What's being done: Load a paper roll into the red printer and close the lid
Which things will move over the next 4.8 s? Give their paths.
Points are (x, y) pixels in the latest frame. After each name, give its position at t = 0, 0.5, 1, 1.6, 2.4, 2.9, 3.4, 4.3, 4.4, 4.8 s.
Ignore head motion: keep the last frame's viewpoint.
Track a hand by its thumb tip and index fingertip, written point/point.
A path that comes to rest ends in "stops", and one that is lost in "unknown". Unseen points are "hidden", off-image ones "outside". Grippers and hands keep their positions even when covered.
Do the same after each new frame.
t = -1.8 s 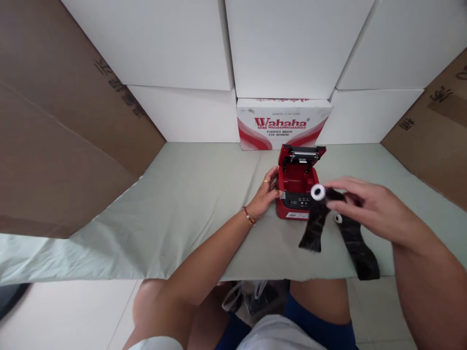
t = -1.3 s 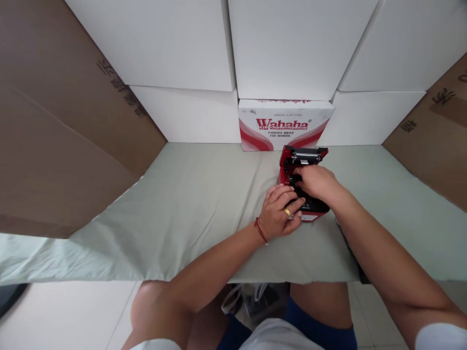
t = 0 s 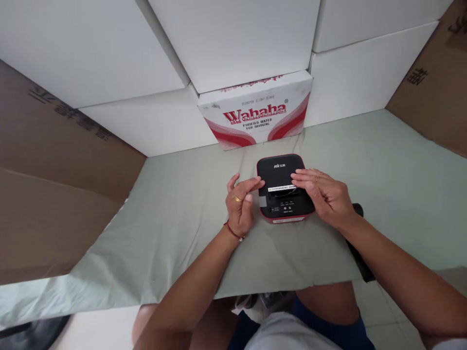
red printer with black lid: (283, 190) (284, 193) (282, 193) (283, 195) (281, 195) (282, 194) (278, 197) (283, 188) stops
black paper roll with white core: hidden hidden (282, 185) (278, 182) (329, 214) (321, 227) stops
black paper roll with white core: (356, 212) (356, 212) (356, 212) (356, 212) (356, 212) (352, 223) (310, 193) (277, 189) stops
left hand: (250, 198)/(260, 179) (263, 201)/(251, 169) (266, 200)/(254, 166) (267, 199)/(260, 167) (266, 198)/(261, 167) (265, 200)/(261, 168) (263, 196)/(253, 170) (291, 225)/(305, 221) stops
right hand: (306, 185)/(288, 186) (312, 216)/(292, 217) (305, 215)/(291, 217) (285, 183)/(281, 183) (325, 205)/(328, 203) (356, 225)/(345, 216) (322, 203)/(309, 189) (285, 163)/(283, 164) (317, 131)/(311, 125) (308, 168)/(291, 166)

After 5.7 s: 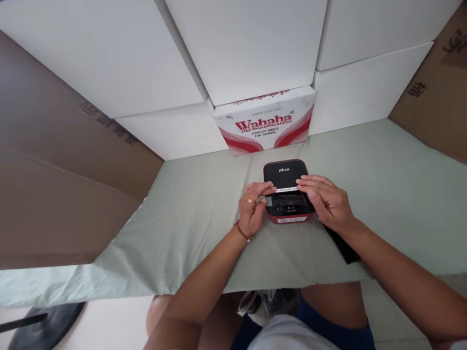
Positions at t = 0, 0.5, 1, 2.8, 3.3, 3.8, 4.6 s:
black paper roll with white core: (332, 230) (332, 230) (332, 230) (332, 230) (332, 230) (308, 211) (278, 188)
black paper roll with white core: (282, 187) (282, 187) (282, 187) hidden (360, 209) (355, 205) (355, 205)
left hand: (266, 198)/(272, 182) (268, 194)/(254, 165) (271, 198)/(261, 166) (268, 191)/(269, 170) (260, 187)/(259, 186) (258, 192)/(261, 188) (296, 222)/(308, 208)
right hand: (309, 191)/(293, 190) (305, 218)/(291, 211) (303, 202)/(293, 199) unknown

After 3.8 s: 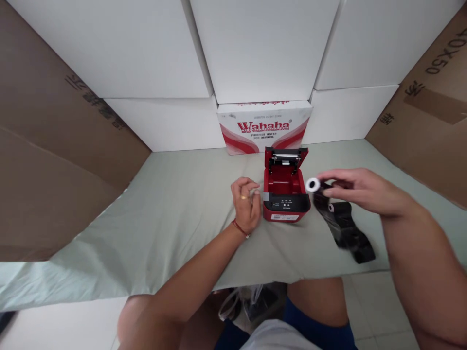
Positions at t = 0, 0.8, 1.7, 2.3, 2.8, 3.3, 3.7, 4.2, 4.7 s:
black paper roll with white core: (301, 205) (279, 187) hidden hidden hidden (280, 186) (281, 187) (281, 181) (326, 227)
left hand: (257, 191)/(259, 187) (290, 220)/(302, 207) (291, 219)/(301, 208) (260, 191)/(265, 183) (264, 194)/(251, 166) (267, 197)/(256, 168) (267, 196)/(261, 169) (267, 197)/(265, 172) (266, 195)/(265, 172)

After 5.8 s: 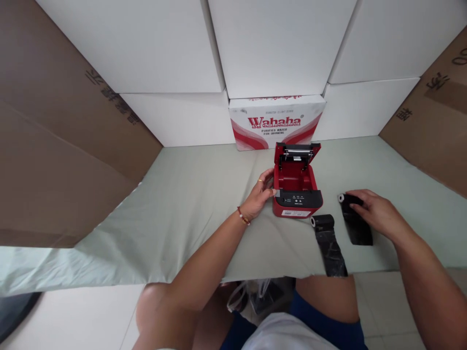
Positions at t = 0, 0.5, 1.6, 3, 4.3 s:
black paper roll with white core: (351, 199) (331, 191) (291, 181) hidden (288, 184)
left hand: (276, 191)/(275, 170) (276, 187)/(271, 167) (297, 214)/(308, 202) (276, 191)/(271, 174) (278, 193)/(274, 167)
right hand: (350, 203)/(342, 195) (340, 202)/(332, 190) (334, 140)/(334, 128) (316, 195)/(302, 191) (294, 183)/(291, 179)

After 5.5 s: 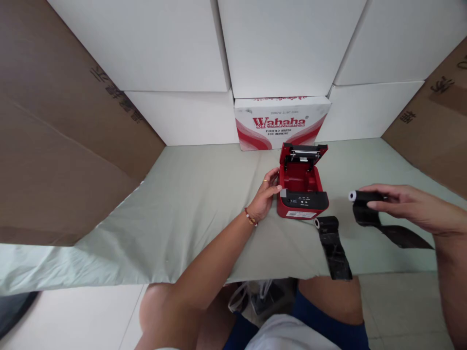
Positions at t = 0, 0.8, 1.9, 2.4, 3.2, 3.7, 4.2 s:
black paper roll with white core: (327, 225) hidden (300, 186) stops
black paper roll with white core: (366, 197) (381, 225) stops
left hand: (281, 187)/(280, 169) (275, 180)/(272, 174) (313, 229)/(324, 211) (313, 226)/(325, 210) (283, 194)/(285, 183) (284, 191)/(277, 166) (288, 192)/(279, 169)

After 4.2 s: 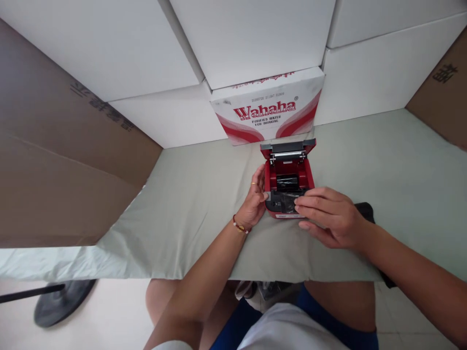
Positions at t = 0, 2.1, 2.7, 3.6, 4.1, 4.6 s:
black paper roll with white core: (363, 211) (389, 236) (285, 175) (283, 175) (282, 179) hidden
left hand: (270, 193)/(266, 165) (260, 182)/(265, 172) (285, 223)/(288, 201) (287, 217)/(297, 204) (288, 220)/(301, 207) (287, 217)/(299, 208)
right hand: (301, 223)/(292, 217) (389, 232)/(377, 230) (295, 175)/(290, 171) (290, 166)/(287, 170) (328, 126)/(318, 121) (316, 183)/(301, 176)

